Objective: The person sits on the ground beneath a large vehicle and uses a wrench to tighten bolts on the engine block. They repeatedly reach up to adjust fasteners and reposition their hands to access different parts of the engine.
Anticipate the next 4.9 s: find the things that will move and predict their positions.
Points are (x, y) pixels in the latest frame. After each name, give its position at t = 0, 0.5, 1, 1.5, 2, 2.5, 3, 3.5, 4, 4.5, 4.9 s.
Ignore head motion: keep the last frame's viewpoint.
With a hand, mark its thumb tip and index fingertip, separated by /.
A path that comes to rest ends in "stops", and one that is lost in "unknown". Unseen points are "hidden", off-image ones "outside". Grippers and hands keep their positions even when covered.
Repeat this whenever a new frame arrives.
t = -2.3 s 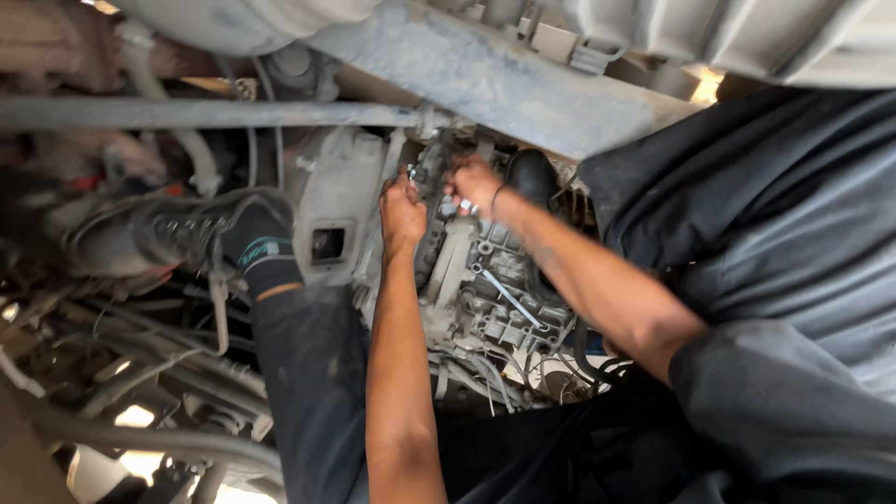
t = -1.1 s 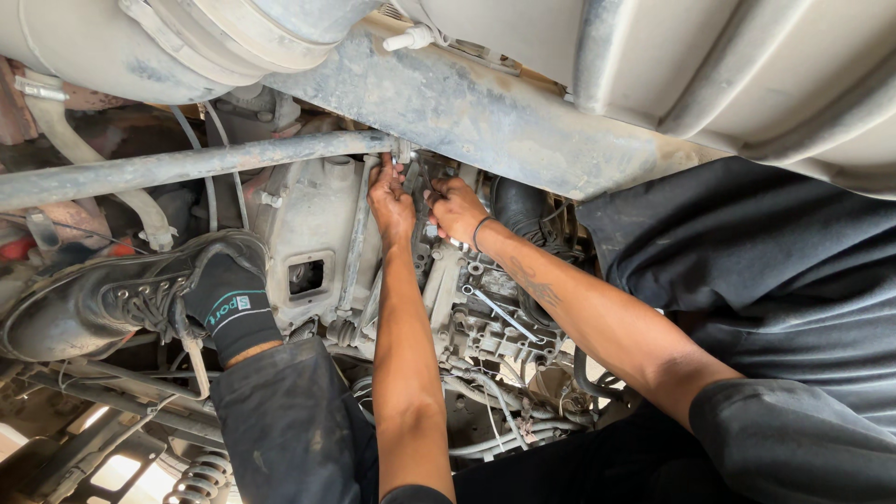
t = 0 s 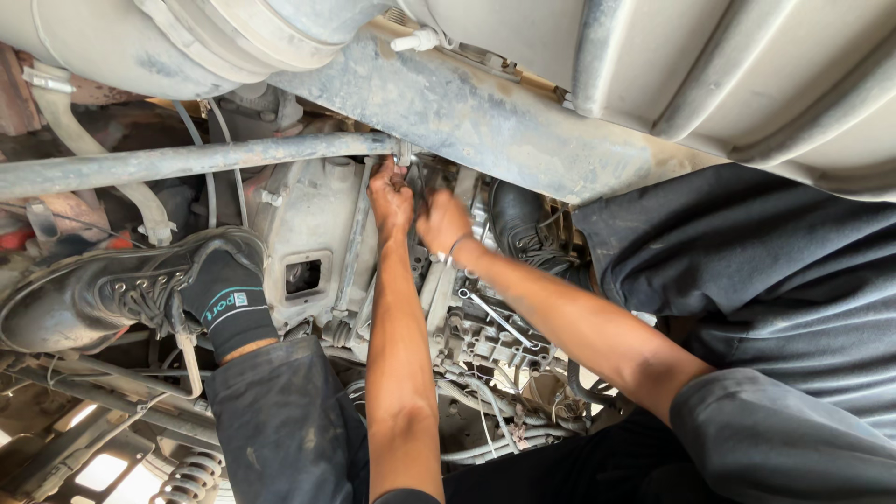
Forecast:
long offset ring wrench: (428, 207) (432, 208) (445, 188) (443, 191) (432, 205) (434, 201) (444, 182) (413, 203) (440, 198) (425, 210) (416, 203)
left hand: (395, 182)/(392, 151) (396, 171)/(394, 142) (391, 168)/(391, 145) (395, 163)/(392, 146) (396, 166)/(392, 149) (394, 173)/(393, 141) (394, 171)/(392, 152) (391, 166)/(402, 165) (392, 170)/(392, 150) stops
right hand: (420, 207)/(420, 192) (429, 215)/(423, 203) (427, 183)/(431, 200) (433, 186)/(428, 186) (420, 194)/(425, 190) (411, 211)/(441, 169) (418, 170)/(419, 174) (396, 209)/(419, 169) (426, 194)/(423, 171) (417, 196)/(421, 185) (405, 207)/(425, 171)

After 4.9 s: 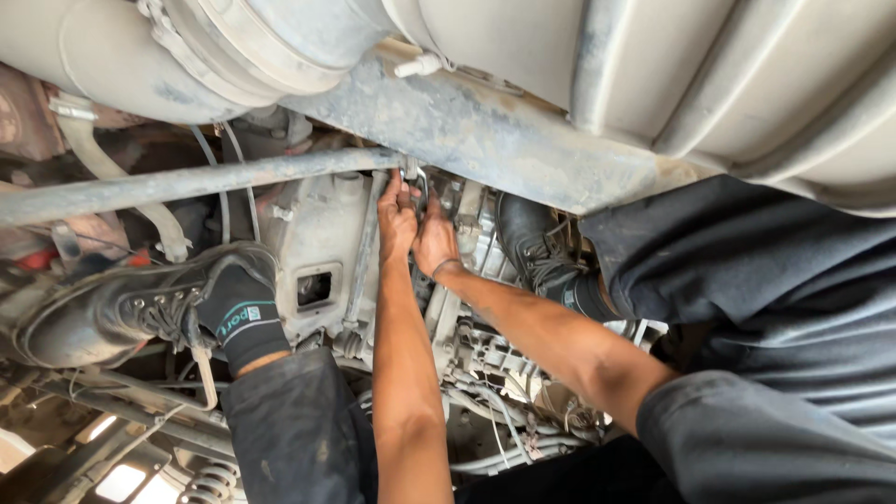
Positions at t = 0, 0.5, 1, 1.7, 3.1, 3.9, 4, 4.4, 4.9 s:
long offset ring wrench: (424, 213) (449, 196) (454, 186) (444, 207) (455, 190) (462, 188) (460, 187) (423, 221) (453, 195)
right hand: (413, 218)/(433, 181) (428, 190)/(425, 199) (426, 172)/(424, 183) (425, 195)/(424, 197) (424, 181)/(421, 186) (429, 175)/(426, 180) (429, 175)/(428, 182) (409, 207)/(422, 178) (423, 178)/(417, 184)

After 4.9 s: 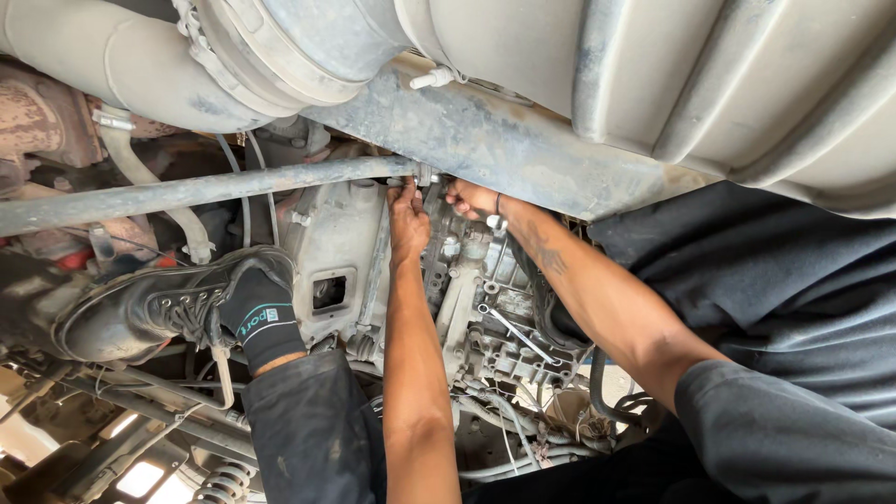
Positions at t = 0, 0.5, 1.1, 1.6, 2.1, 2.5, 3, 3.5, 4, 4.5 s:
long offset ring wrench: (466, 202) (450, 220) (459, 217) (468, 204) (445, 224) (441, 224) (454, 218) (458, 218) (442, 224) (466, 205)
left hand: (414, 194)/(410, 170) (411, 177)/(414, 167) (415, 189)/(415, 168) (415, 192)/(413, 168) (420, 184)/(427, 169) (417, 188)/(425, 180) (419, 191)/(415, 171) (417, 191)/(412, 172) (422, 186)/(427, 175) (418, 192)/(412, 166)
right hand: (437, 185)/(431, 191) (433, 195)/(451, 181) (440, 198)/(445, 182) (438, 186)/(437, 192) (431, 205)/(441, 189) (431, 207)/(434, 194) (438, 196)/(436, 192) (439, 202)/(442, 195) (432, 214)/(444, 179) (440, 188)/(438, 195)

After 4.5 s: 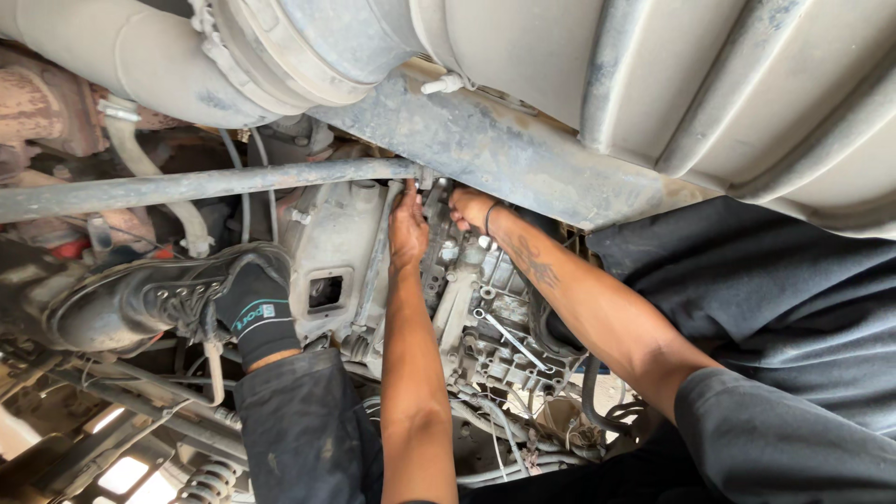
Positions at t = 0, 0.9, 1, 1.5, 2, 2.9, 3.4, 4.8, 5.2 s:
long offset ring wrench: (465, 211) (449, 235) (445, 238) (440, 249) (457, 214) (458, 218) (447, 248) (446, 238) (457, 211)
right hand: (439, 193)/(438, 200) (431, 222)/(435, 201) (427, 219)/(444, 193) (428, 213)/(431, 225) (429, 186)/(430, 199) (435, 189)/(432, 206) (431, 214)/(434, 215) (434, 203)/(433, 217) (429, 195)/(429, 204)

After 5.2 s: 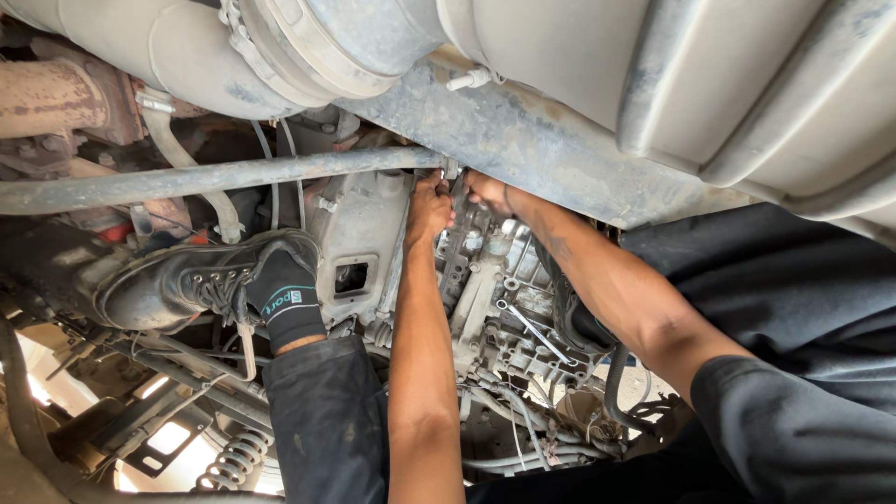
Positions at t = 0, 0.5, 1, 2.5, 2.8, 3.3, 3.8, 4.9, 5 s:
long offset ring wrench: (483, 200) (469, 231) (478, 232) (488, 204) (465, 229) (491, 193) (495, 191) (482, 210) (470, 228)
right hand: (455, 184)/(455, 193) (458, 197)/(459, 212) (449, 191)/(461, 182) (460, 184)/(465, 192) (450, 204)/(446, 207) (460, 187)/(467, 200) (461, 180)/(470, 188) (463, 192)/(467, 204) (461, 197)/(462, 208)

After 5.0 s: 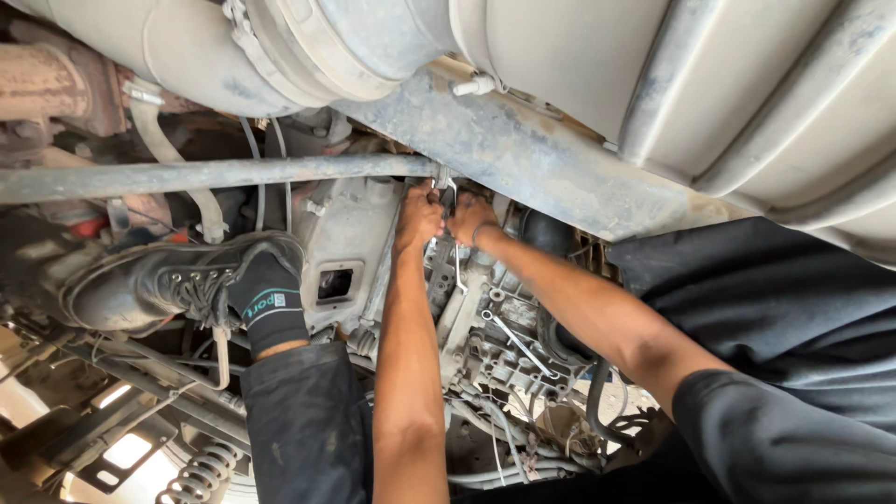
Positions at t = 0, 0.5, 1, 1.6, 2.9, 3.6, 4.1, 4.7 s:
long offset ring wrench: (456, 238) (480, 205) (463, 243) (481, 207) (472, 241) (479, 211) (456, 242) (484, 201)
right hand: (449, 207)/(449, 218) (451, 184)/(445, 197) (453, 209)/(459, 220) (448, 189)/(454, 195) (446, 198)/(455, 205) (451, 190)/(449, 202) (443, 208)/(453, 209) (449, 182)/(449, 193)

